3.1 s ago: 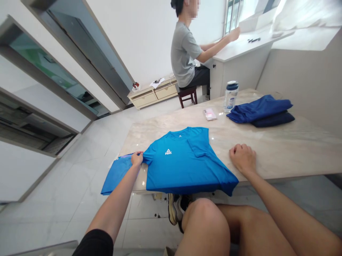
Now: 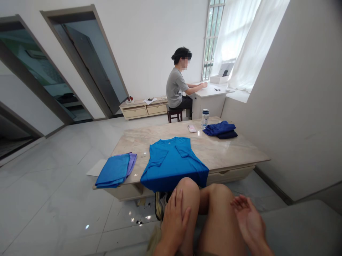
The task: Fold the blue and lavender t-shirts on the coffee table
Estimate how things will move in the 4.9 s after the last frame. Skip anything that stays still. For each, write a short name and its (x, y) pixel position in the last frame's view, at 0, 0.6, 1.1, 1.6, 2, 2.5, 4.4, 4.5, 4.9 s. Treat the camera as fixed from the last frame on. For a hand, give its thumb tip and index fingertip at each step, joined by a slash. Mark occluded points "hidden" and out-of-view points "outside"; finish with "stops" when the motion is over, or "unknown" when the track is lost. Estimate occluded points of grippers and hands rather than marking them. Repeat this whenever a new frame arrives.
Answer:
bright blue t-shirt: (174, 164) (174, 164) (174, 164) (174, 164) (174, 164) (174, 164) (175, 165) (175, 165) (171, 156)
left hand: (185, 208)/(180, 189) (187, 208)/(182, 190) (187, 209)/(182, 190) (183, 213)/(178, 193) (182, 211)/(177, 192) (187, 213)/(182, 194) (155, 147)/(151, 148) (154, 147)/(151, 148) (148, 129)/(146, 128)
right hand: (238, 196)/(232, 194) (230, 199)/(226, 201) (274, 205)/(255, 203) (228, 184)/(221, 199) (219, 203)/(218, 215) (211, 198)/(214, 208) (185, 142)/(189, 141) (185, 141)/(188, 140) (183, 122)/(185, 121)

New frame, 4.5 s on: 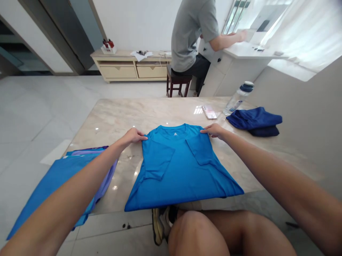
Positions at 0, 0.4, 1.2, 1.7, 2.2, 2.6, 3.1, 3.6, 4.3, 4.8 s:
bright blue t-shirt: (180, 167) (176, 155) (179, 171) (176, 172) (176, 172) (176, 172) (176, 172) (175, 171) (169, 178) (150, 179)
left hand: (150, 139)/(144, 139) (139, 105)/(135, 102) (127, 185)/(128, 179) (142, 208)/(145, 193) outside/(198, 222) outside (245, 187)/(243, 184) (227, 176)/(223, 168) (226, 188)/(213, 169) (147, 185)/(149, 179)
right hand: (199, 132)/(203, 130) (205, 100)/(208, 98) (234, 178)/(227, 174) (229, 204)/(217, 188) (264, 241)/(256, 218) outside/(283, 243) outside/(294, 251) outside/(284, 245) (202, 152)/(208, 155) (158, 139)/(159, 142)

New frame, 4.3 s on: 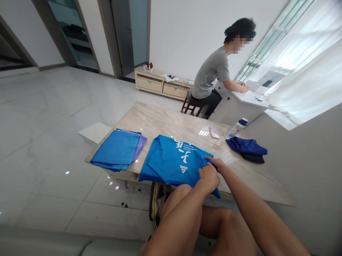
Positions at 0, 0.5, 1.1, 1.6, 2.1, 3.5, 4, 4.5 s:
bright blue t-shirt: (179, 162) (166, 160) (166, 161) (166, 159) (163, 157) (164, 164) (164, 166) (162, 161)
left hand: (215, 177)/(209, 166) (165, 161)/(166, 159) (150, 168)/(147, 164) (154, 170)/(156, 164) (160, 170)/(160, 163) (145, 178)/(140, 181) (145, 176)/(141, 181) (139, 164)/(136, 162)
right hand: (204, 154)/(207, 157) (177, 136)/(178, 138) (162, 136)/(162, 138) (182, 170)/(182, 173) unknown

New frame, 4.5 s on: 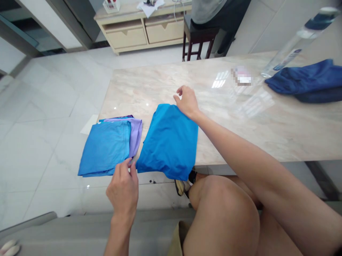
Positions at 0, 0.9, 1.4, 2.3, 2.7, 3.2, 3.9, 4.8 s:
bright blue t-shirt: (171, 141) (172, 143) hidden (254, 198) (196, 143) (191, 144) (209, 136) (311, 130)
left hand: (138, 162)/(134, 159) (162, 129)/(153, 134) unknown
right hand: (177, 97)/(176, 95) (185, 141)/(194, 145) unknown

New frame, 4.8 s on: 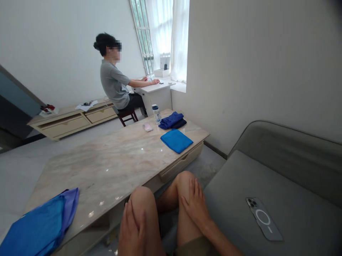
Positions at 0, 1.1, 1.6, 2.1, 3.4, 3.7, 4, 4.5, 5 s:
blue Yantai Marathon t-shirt: (35, 229) (35, 229) (27, 239) (34, 193) (88, 170) (110, 152) (104, 171) (127, 166) (123, 159)
left hand: (139, 212)/(131, 198) (88, 236)/(95, 231) (31, 231)/(34, 231) unknown

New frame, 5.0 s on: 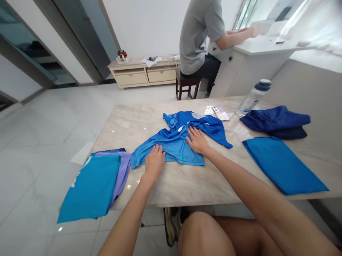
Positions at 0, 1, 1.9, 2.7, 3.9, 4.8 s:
blue Yantai Marathon t-shirt: (179, 141) (204, 177) (194, 167) (190, 190) (185, 157) (192, 180)
left hand: (163, 152)/(163, 146) (172, 193)/(173, 179) (164, 157)/(156, 148) (164, 170)/(161, 157) (171, 139)/(168, 129) (160, 208)/(159, 188)
right hand: (186, 137)/(187, 129) (239, 181)/(233, 173) (208, 166)/(214, 154) (205, 166)/(207, 154) (191, 136)/(189, 125) (230, 210)/(224, 193)

